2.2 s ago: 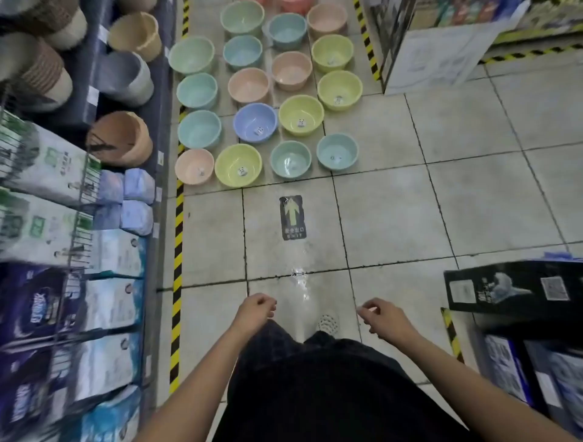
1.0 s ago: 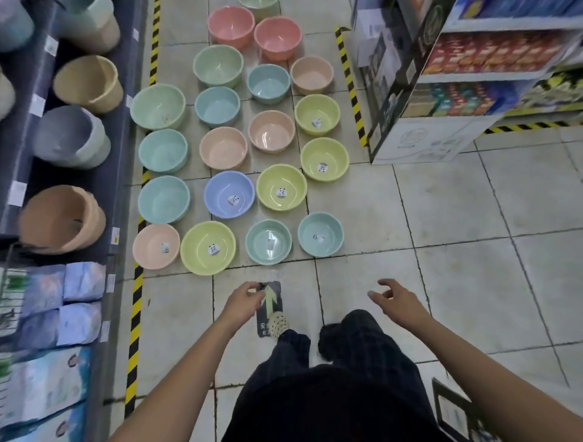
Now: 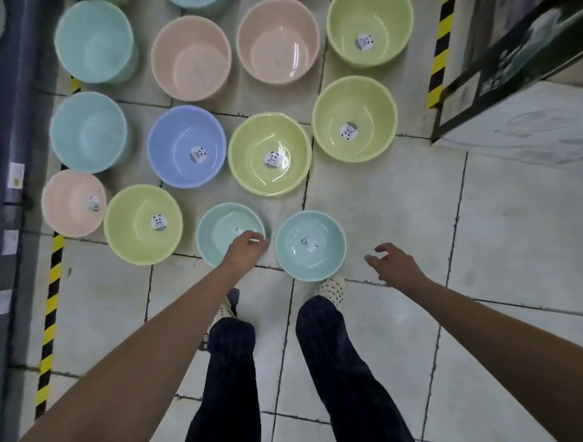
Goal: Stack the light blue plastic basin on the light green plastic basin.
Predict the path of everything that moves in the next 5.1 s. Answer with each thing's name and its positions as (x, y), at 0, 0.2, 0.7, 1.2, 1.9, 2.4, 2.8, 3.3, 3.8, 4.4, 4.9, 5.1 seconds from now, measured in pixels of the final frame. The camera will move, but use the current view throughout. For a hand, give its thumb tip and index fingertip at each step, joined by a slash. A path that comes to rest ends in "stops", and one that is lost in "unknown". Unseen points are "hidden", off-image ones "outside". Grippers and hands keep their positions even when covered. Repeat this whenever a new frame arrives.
light blue basin with picture label: (311, 245) (311, 245) (311, 245) (287, 234) (227, 240) (232, 240) (203, 241) (53, 272) outside outside (36, 203) (51, 205)
left hand: (270, 240)/(266, 241) (280, 242)/(275, 239) (286, 242)/(282, 235) (248, 237)/(249, 232) (192, 248)/(191, 241) (199, 249)/(198, 242) (167, 254)/(165, 250) (13, 306)/(8, 303) outside outside (14, 232)/(14, 226) (30, 233)/(30, 225)
right hand: (364, 255)/(373, 253) (349, 248)/(359, 246) (336, 254)/(344, 253) (319, 239)/(319, 230) (256, 235)/(259, 221) (257, 236)/(261, 227) (232, 230)/(234, 222) (77, 239)/(79, 229) (26, 222)/(31, 215) (21, 188)/(27, 183) (62, 191)/(60, 187) (81, 194)/(77, 190)

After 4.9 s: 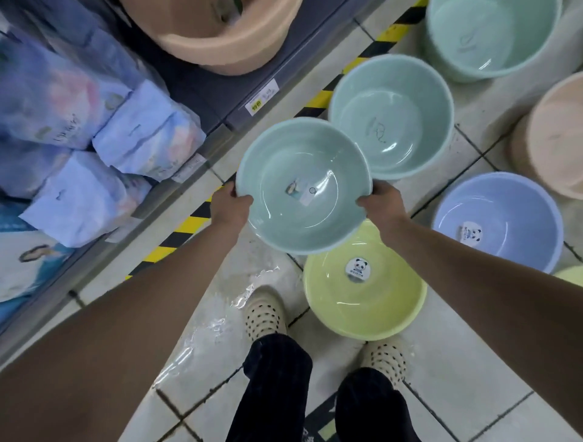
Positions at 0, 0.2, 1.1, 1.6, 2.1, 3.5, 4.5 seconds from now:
light blue basin with picture label: (304, 185) (294, 183) (277, 188) (377, 272) (374, 282) (514, 316) outside
light green basin with panda sticker: (364, 278) (364, 278) (364, 278) hidden hidden (416, 276) outside
left hand: (248, 201)/(251, 191) (245, 198)/(250, 186) (227, 200)/(226, 189) (316, 253)/(317, 243) (328, 261)/(322, 255) (480, 259)/(473, 240) outside
right hand: (362, 206)/(353, 190) (349, 204)/(340, 189) (331, 203)/(328, 189) (436, 307)/(434, 290) (419, 319)/(421, 300) (560, 369)/outside outside

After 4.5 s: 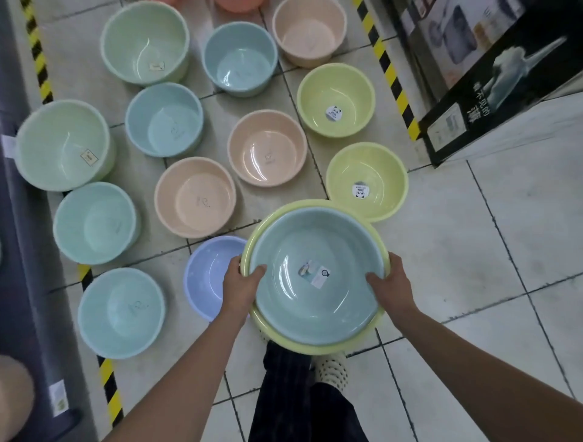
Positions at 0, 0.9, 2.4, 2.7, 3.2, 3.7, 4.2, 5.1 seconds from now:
light blue basin with picture label: (317, 275) (315, 251) (371, 190) (377, 175) (367, 184) (363, 189) (372, 151) (348, 74)
light green basin with panda sticker: (315, 276) (315, 249) (372, 188) (377, 174) (367, 182) (364, 188) (372, 152) (348, 75)
left hand: (264, 265)/(253, 257) (280, 242)/(275, 237) (334, 186)/(321, 180) (343, 172)/(333, 160) (337, 182)/(329, 172) (334, 189)/(327, 174) (335, 149)/(332, 131) (312, 77)/(299, 73)
right hand: (371, 275)/(383, 256) (350, 252)/(363, 240) (415, 185)/(421, 179) (415, 179)/(419, 174) (400, 187)/(406, 180) (395, 190)/(404, 183) (410, 148)/(420, 137) (387, 57)/(392, 49)

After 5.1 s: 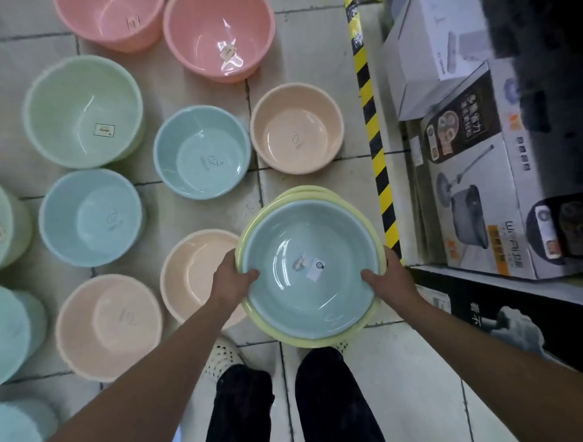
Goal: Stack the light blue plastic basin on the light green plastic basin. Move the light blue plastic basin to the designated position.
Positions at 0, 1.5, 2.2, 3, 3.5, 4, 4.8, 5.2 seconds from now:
light blue basin with picture label: (310, 269) (316, 246) stops
light green basin with panda sticker: (310, 269) (316, 246) (315, 238) stops
periwinkle blue basin with panda sticker: (123, 429) (123, 429) (123, 429) (123, 429) (123, 429) outside outside outside
left hand: (257, 273)/(246, 253) (279, 241)/(271, 227) (171, 305)/(170, 299) outside outside outside outside outside
right hand: (362, 270)/(375, 248) (348, 250)/(362, 240) (259, 275)/(263, 260) outside outside (122, 429)/(131, 402) (120, 434)/(118, 418) (47, 426)/(38, 395)

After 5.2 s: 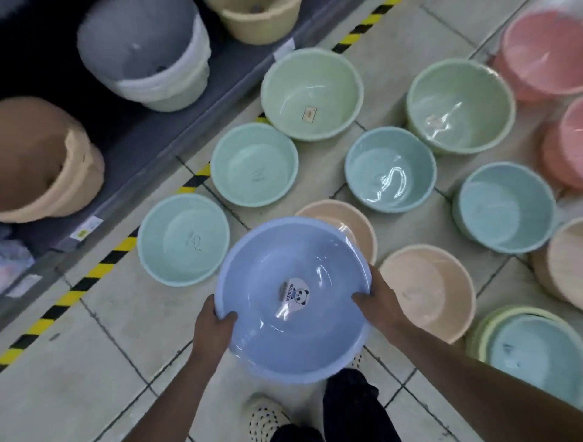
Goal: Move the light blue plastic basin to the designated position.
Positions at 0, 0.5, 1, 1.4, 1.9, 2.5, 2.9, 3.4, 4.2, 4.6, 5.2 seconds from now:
periwinkle blue basin with panda sticker: (293, 299) (451, 313) (570, 374) (568, 369) (544, 416) outside (453, 322) (418, 303) (430, 305) (412, 276) (345, 250)
left hand: (235, 317)/(233, 301) (404, 295)/(396, 262) (528, 318)/(541, 289) (580, 324)/(558, 292) (530, 355)/(534, 335) (497, 409)/(509, 391) (430, 288)/(433, 276) (404, 271)/(413, 266) (403, 272)/(411, 262) (366, 246)/(375, 229) (295, 239)/(295, 224)
right hand: (358, 297)/(356, 267) outside outside outside outside outside (518, 380)/(527, 369) (454, 347)/(459, 339) (478, 348)/(486, 338) (488, 305)/(493, 284) (394, 254)/(398, 249)

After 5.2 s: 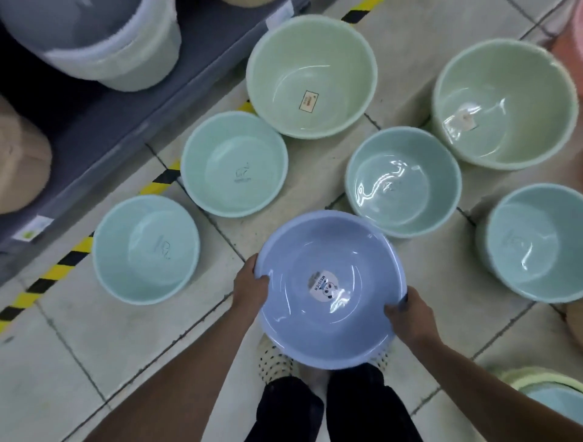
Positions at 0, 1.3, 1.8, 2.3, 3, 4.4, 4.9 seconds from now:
periwinkle blue basin with panda sticker: (330, 289) (249, 287) (92, 294) (108, 259) (141, 250) (213, 149) (233, 177)
left hand: (265, 278)/(268, 255) (186, 315)/(186, 299) (2, 348)/(22, 324) (58, 306)/(58, 300) (100, 283)/(93, 274) (158, 157)/(157, 157) (187, 185)/(186, 177)
right hand: (389, 308)/(395, 300) (311, 267)/(312, 243) (172, 249)/(172, 218) (156, 223)/(161, 206) (182, 230)/(188, 222) (267, 150)/(273, 136) (277, 180)/(286, 165)

